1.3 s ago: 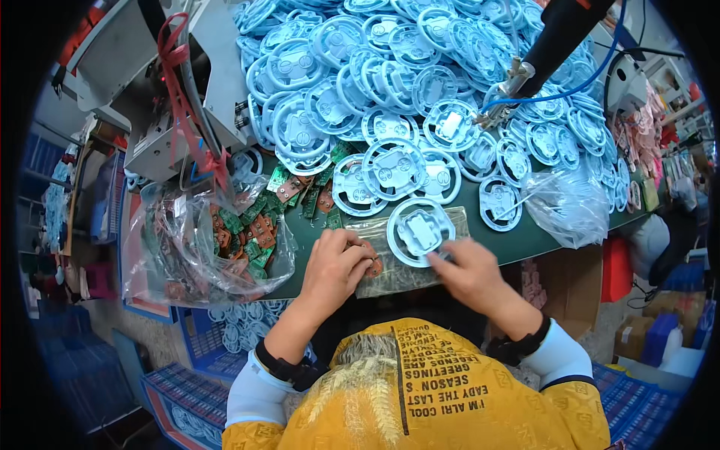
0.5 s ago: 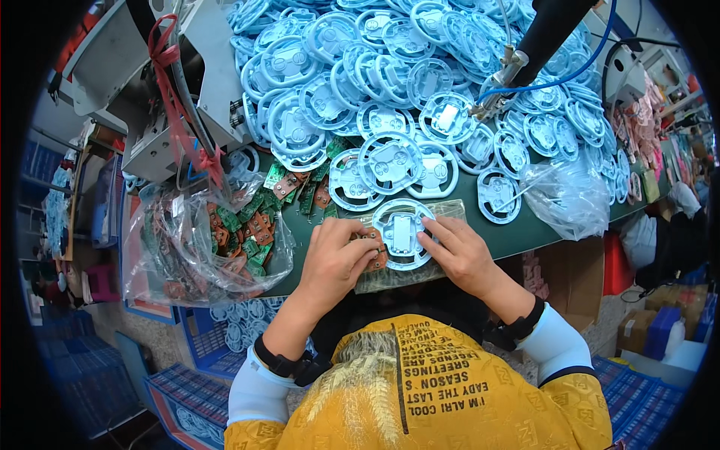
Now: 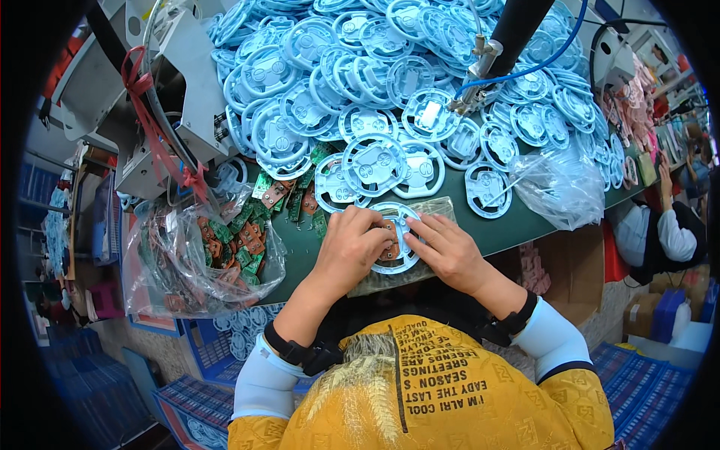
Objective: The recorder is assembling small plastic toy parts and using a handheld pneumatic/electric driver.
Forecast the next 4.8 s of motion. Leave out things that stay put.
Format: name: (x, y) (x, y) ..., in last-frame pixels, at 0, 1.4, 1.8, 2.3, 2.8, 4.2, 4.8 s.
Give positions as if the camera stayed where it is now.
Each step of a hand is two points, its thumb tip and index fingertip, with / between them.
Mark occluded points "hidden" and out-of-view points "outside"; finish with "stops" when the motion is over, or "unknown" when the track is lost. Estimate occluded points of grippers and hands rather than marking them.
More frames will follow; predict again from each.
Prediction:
thin light blue plastic rod: (504, 191) (463, 220) (448, 235) stops
black powered screwdriver with blue hose: (518, 28) (518, 28) (518, 28) (518, 28) (517, 16) (295, 275) (257, 115)
left hand: (386, 246)/(391, 237) (398, 272)/(383, 234) (399, 276)/(385, 236) (398, 277)/(387, 238) (397, 276)/(385, 239) (400, 274)/(387, 232) (392, 277)/(389, 237)
right hand: (423, 251)/(411, 235) (472, 226)/(470, 221) (452, 238)/(450, 232) (448, 241)/(449, 232) (513, 66)/(517, 32) (408, 150)/(414, 80) (403, 93)/(409, 24)

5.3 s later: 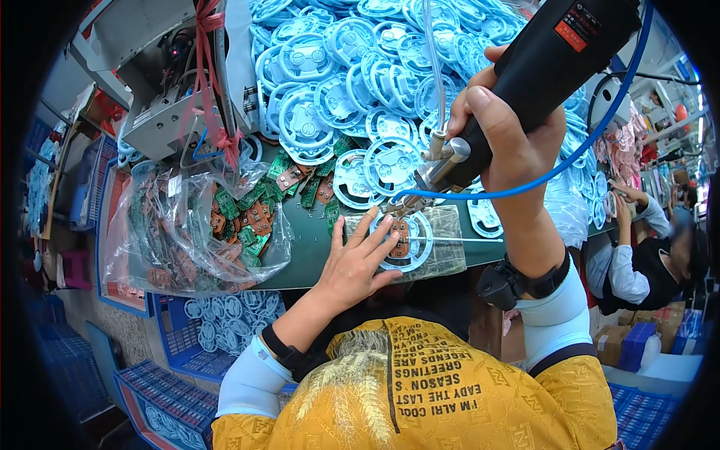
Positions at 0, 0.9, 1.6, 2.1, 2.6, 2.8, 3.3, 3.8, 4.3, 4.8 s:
light blue steering-wheel shell with battery compartment: (402, 238) (401, 239) (403, 233) (407, 235) (405, 235) (406, 235) (402, 234) (405, 236) (408, 238) (406, 255)
black powered screwdriver with blue hose: (534, 79) (527, 87) (567, 146) (591, 151) (577, 147) (575, 147) (571, 125) (545, 51) stops
light blue steering-wheel cover with face design: (394, 165) (394, 165) (394, 165) (394, 165) (394, 165) (394, 165) (394, 165) (394, 165) (394, 171) (410, 230)
left hand: (394, 276)/(398, 235) (395, 276)/(397, 235) (397, 273)/(396, 234) (404, 272)/(399, 233) (404, 274)/(400, 236) (403, 274)/(399, 235) (401, 270)/(398, 237) (401, 275)/(400, 236) (392, 259)/(382, 221) (385, 242)/(385, 221)
right hand: (473, 93)/(484, 52) (463, 106)/(474, 62) (500, 164)/(516, 104) (529, 169)/(540, 90) (512, 166)/(523, 101) (513, 165)/(525, 103) (513, 151)/(531, 101) (586, 150)/(611, 141) (386, 178)/(385, 132) (445, 254)/(426, 237)

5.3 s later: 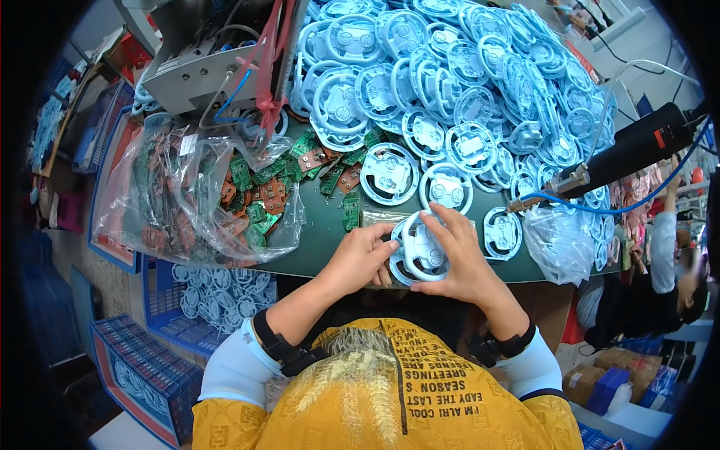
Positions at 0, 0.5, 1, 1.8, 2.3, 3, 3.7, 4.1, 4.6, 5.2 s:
light blue steering-wheel shell with battery compartment: (409, 259) (416, 254) (414, 252) (414, 250) (412, 250) (411, 249) (408, 251) (410, 250) (408, 247) (408, 242)
thin light blue plastic rod: hidden (475, 256) (473, 253) (472, 268) (470, 268) (471, 267) (464, 266) (470, 268) (467, 264) (469, 256)
black powered screwdriver with blue hose: (628, 154) (628, 154) (628, 154) (622, 129) (592, 126) (627, 128) (548, 111) (626, 147) (607, 150) (624, 182)
light blue steering-wheel cover with face design: (426, 245) (418, 249) (414, 248) (415, 254) (412, 253) (412, 253) (408, 254) (410, 254) (410, 251) (410, 245)
left hand: (396, 244)/(400, 231) (391, 244)/(405, 231) (391, 244)/(401, 232) (383, 260)/(396, 246) (395, 283)/(408, 237) (399, 282)/(389, 210) (398, 282)/(385, 206) (397, 280)/(393, 208) (394, 284)/(410, 234) (393, 276)/(410, 221)
right hand: (418, 287)/(424, 215) (403, 291)/(415, 221) (397, 289)/(410, 222) (588, 128)/(591, 104) (547, 120)/(556, 78) (591, 116)/(594, 57) (474, 126)/(497, 75) (580, 136)/(586, 77) (551, 148)/(573, 114) (586, 185)/(603, 132)

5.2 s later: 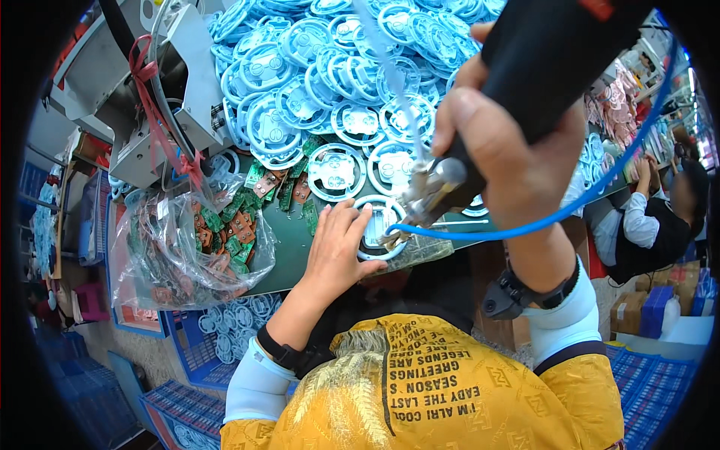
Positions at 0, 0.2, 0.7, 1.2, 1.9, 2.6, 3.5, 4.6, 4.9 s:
thin light blue plastic rod: (442, 223) (446, 222) (443, 223) hidden hidden (431, 225) hidden (417, 210) (436, 241)
black powered screwdriver with blue hose: (529, 73) (513, 78) (522, 87) (493, 90) (470, 96) (592, 7) (495, 90) (582, 61) (532, 60)
left hand: (376, 265)/(369, 208) (378, 264)/(373, 208) (378, 263)/(372, 206) (388, 264)/(377, 211) (384, 266)/(373, 210) (336, 222)/(333, 205) (390, 253)/(369, 199) (388, 259)/(380, 205) (395, 255)/(404, 224)
right hand: (460, 96)/(467, 32) (438, 104)/(450, 47) (442, 116)/(460, 68) (397, 137)/(417, 52) (385, 141)/(405, 66) (518, 45)/(547, 6) (410, 127)/(432, 60) (529, 65)/(539, 23) (470, 74)/(483, 30)

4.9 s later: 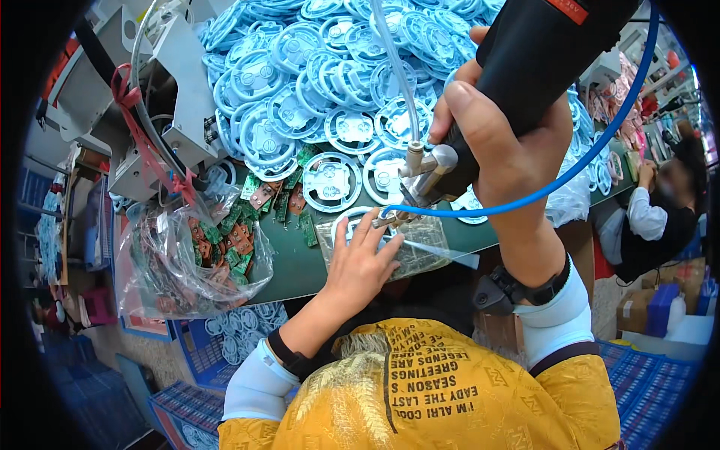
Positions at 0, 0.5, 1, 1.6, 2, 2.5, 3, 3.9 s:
light blue steering-wheel shell with battery compartment: (362, 235) (372, 237) (369, 241) (366, 237) (366, 237) (371, 235) (365, 239) (328, 236)
thin light blue plastic rod: (433, 251) (423, 234) (413, 217) (429, 259) (433, 260) (425, 234) (418, 209) (243, 177)
black powered screwdriver with blue hose: (526, 70) (528, 74) (542, 69) (505, 82) (520, 95) (549, 47) (528, 21) (528, 21)
light blue steering-wheel cover with face design: (362, 237) (365, 240) (369, 243) (366, 239) (366, 239) (365, 241) (364, 243) (322, 242)
left hand: (392, 265)/(401, 235) (395, 252)/(389, 231) (378, 226)/(368, 208) (399, 258)/(405, 238) (399, 259)/(405, 238) (393, 258)/(397, 226) (367, 264)/(353, 220) (331, 260)/(313, 235)
right hand: (456, 89)/(471, 36) (458, 85)/(477, 33) (464, 71)/(496, 26) (437, 103)/(456, 50) (433, 124)/(453, 78) (489, 65)/(518, 46) (526, 177)/(538, 158) (445, 234)/(445, 224)

